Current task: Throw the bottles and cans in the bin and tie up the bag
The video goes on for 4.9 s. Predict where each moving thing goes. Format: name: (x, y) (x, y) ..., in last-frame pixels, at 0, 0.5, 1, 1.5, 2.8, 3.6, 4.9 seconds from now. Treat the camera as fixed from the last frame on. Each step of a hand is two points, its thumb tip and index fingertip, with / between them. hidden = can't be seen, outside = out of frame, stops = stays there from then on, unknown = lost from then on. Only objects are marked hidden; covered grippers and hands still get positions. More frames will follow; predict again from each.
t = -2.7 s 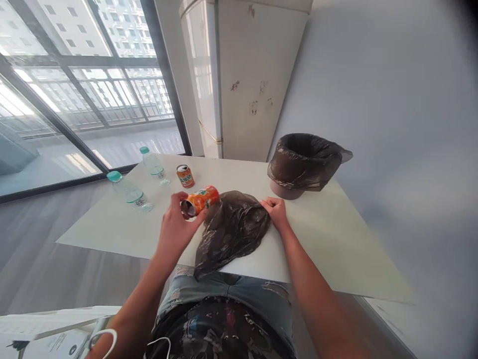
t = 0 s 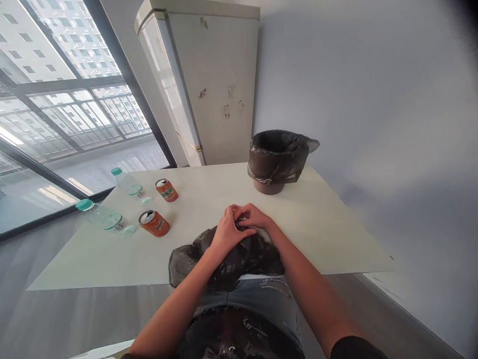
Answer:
crumpled black plastic bag: (235, 259) (232, 251) (219, 280) (228, 271) (234, 237) (228, 241) (239, 234)
left hand: (251, 231)/(238, 209) (230, 241)/(233, 239) (237, 233)/(218, 207) (244, 229)/(240, 243) (234, 252)/(222, 263) (235, 245)/(237, 250) (239, 251)/(241, 249)
right hand: (239, 224)/(235, 222) (255, 198)/(254, 197) (242, 213)/(242, 210) (255, 201)/(255, 202) (238, 210)/(234, 210) (236, 221)/(223, 220) (249, 195)/(249, 198)

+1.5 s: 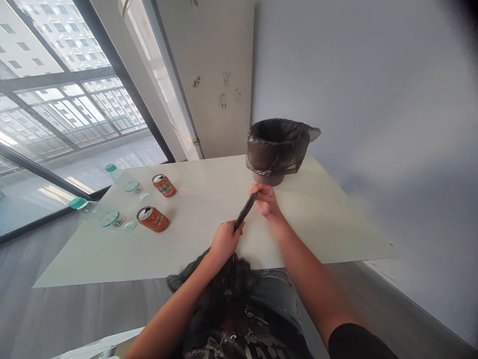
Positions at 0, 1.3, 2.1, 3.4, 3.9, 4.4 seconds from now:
crumpled black plastic bag: (228, 264) (233, 231) (228, 234) (238, 228) (241, 252) (241, 224)
left hand: (243, 223)/(239, 236) (233, 246)/(222, 257) (234, 239)/(236, 243) (239, 245)/(240, 242) (250, 227)/(247, 222) (241, 233)/(238, 239)
right hand: (253, 195)/(254, 195) (237, 204)/(233, 203) (235, 215)/(222, 215) (247, 188)/(248, 191) (233, 203)/(231, 210) (249, 186)/(246, 194)

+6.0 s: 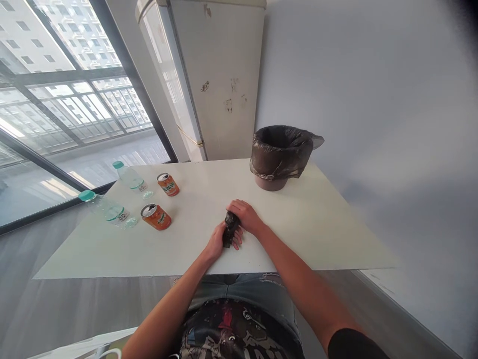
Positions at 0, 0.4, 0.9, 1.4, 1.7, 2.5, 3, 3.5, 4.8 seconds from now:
crumpled black plastic bag: (230, 228) (230, 229) (230, 232) (232, 234) (230, 230) (230, 226) (229, 227) (230, 222) (330, 240)
left hand: (228, 220)/(238, 230) (232, 232)/(232, 226) (233, 242)/(236, 227) (244, 238)/(239, 233) (239, 240)/(235, 235) (235, 224)/(232, 234) (233, 223)/(233, 229) (229, 222)/(231, 228) (234, 233)/(234, 242)
right hand: (230, 213)/(227, 215) (232, 219)/(225, 208) (224, 222)/(224, 222) (226, 225)/(226, 226) (220, 230)/(225, 233) (225, 213)/(236, 222) (225, 214)/(236, 222) (223, 225)/(227, 221) (302, 226)/(306, 211)

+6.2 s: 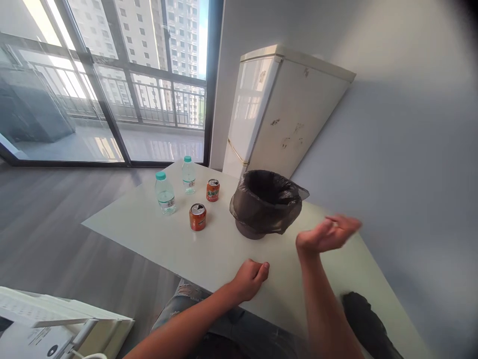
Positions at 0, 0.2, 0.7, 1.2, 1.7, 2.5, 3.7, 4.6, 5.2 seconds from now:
clear plastic bottle with teal cap: (165, 194) (165, 194) (165, 194) (165, 194) (181, 186) (250, 149) (276, 192) stops
clear plastic bottle with teal cap: (189, 176) (189, 176) (189, 176) (189, 176) (189, 176) (189, 176) (189, 176) (272, 155) (283, 193)
left hand: (269, 263)/(259, 280) (267, 262)/(259, 280) (269, 261)/(267, 276) (265, 260)/(264, 265) (200, 185)/(195, 182) (236, 155)/(219, 129) (196, 163)/(185, 150) (260, 140)/(251, 126) (221, 188)/(211, 178)
right hand: (327, 218)/(323, 207) (327, 214)/(324, 221) (298, 212)/(302, 224) (285, 212)/(292, 222) (284, 213)/(290, 222) stops

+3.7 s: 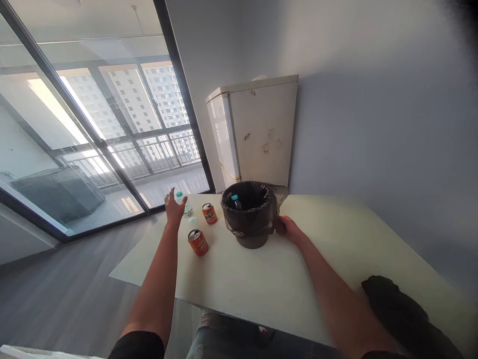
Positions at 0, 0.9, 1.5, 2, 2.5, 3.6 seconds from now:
orange soda can: (198, 242) (198, 242) (198, 242) (202, 223) hidden hidden
orange soda can: (210, 213) (210, 213) (210, 213) (210, 213) (210, 213) (204, 202)
clear plastic bottle with teal cap: (187, 208) (222, 175) (249, 201) stops
left hand: (185, 197)/(175, 190) (208, 168)/(197, 162) (206, 212)/(197, 206) (202, 214)/(200, 213) (253, 200)/(250, 212) (205, 201)/(190, 196)

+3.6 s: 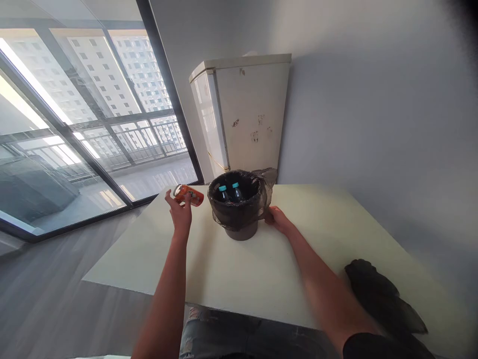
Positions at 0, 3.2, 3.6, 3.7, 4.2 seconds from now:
translucent black bin liner: (238, 200) (222, 178) (234, 188) (233, 188) (221, 175)
left hand: (189, 194)/(172, 189) (165, 159)/(170, 163) (196, 199)/(198, 193) (199, 202)/(205, 193) (190, 168)/(203, 167)
right hand: (264, 206)/(274, 214) (325, 139)/(302, 155) (286, 187)/(286, 182) (277, 186)/(274, 176) (277, 160)/(271, 162)

